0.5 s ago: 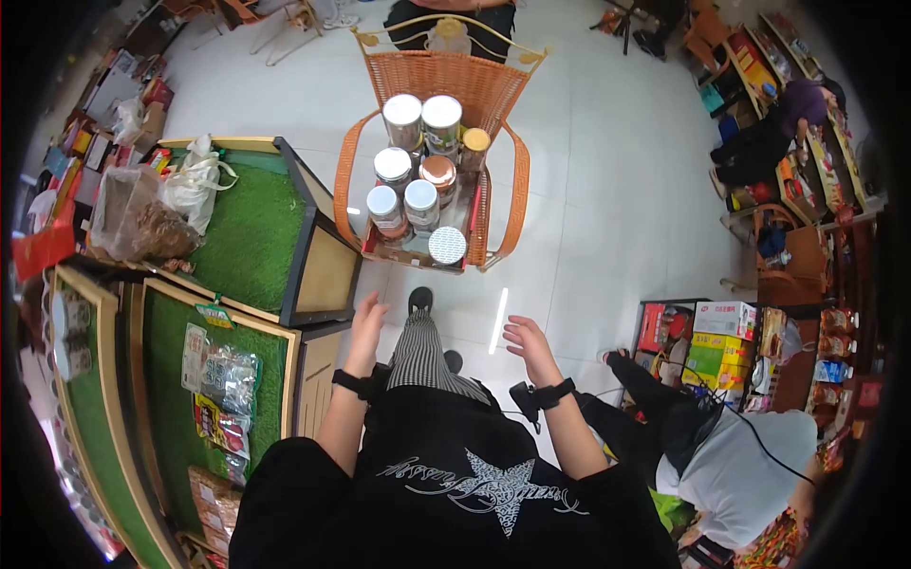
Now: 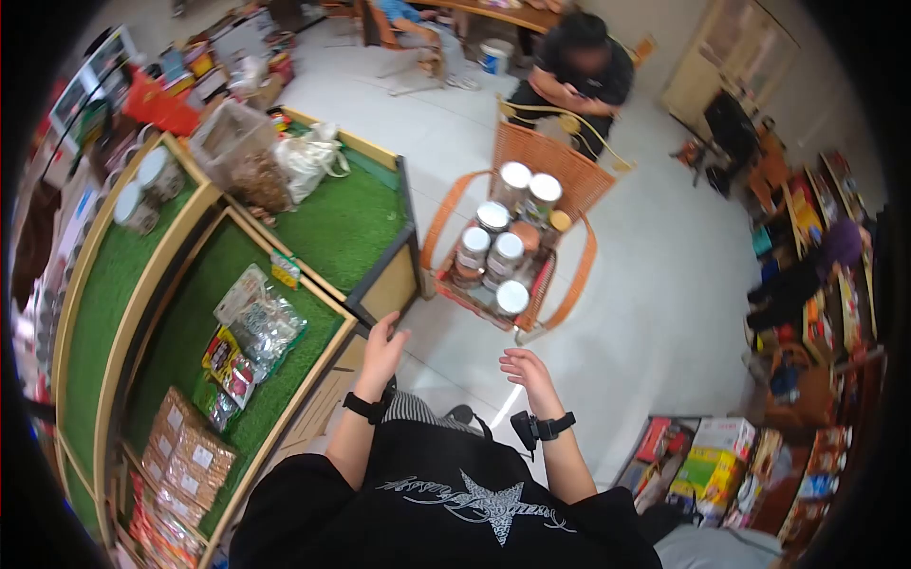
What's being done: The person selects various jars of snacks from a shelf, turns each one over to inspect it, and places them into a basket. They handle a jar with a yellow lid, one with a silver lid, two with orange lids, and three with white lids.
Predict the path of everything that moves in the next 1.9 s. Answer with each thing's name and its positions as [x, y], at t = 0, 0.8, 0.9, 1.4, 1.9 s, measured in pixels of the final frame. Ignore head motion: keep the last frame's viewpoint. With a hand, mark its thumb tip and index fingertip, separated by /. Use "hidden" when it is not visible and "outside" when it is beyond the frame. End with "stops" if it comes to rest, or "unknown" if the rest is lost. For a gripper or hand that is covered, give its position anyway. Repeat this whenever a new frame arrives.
left hand: [405, 333]/[396, 313] [167, 313]/[167, 298] [133, 295]/[137, 280] [109, 227]/[117, 219] [123, 232]/[121, 217]
right hand: [516, 357]/[507, 352] [225, 279]/[226, 267] [189, 264]/[191, 246] [131, 210]/[153, 191] [132, 219]/[136, 195]

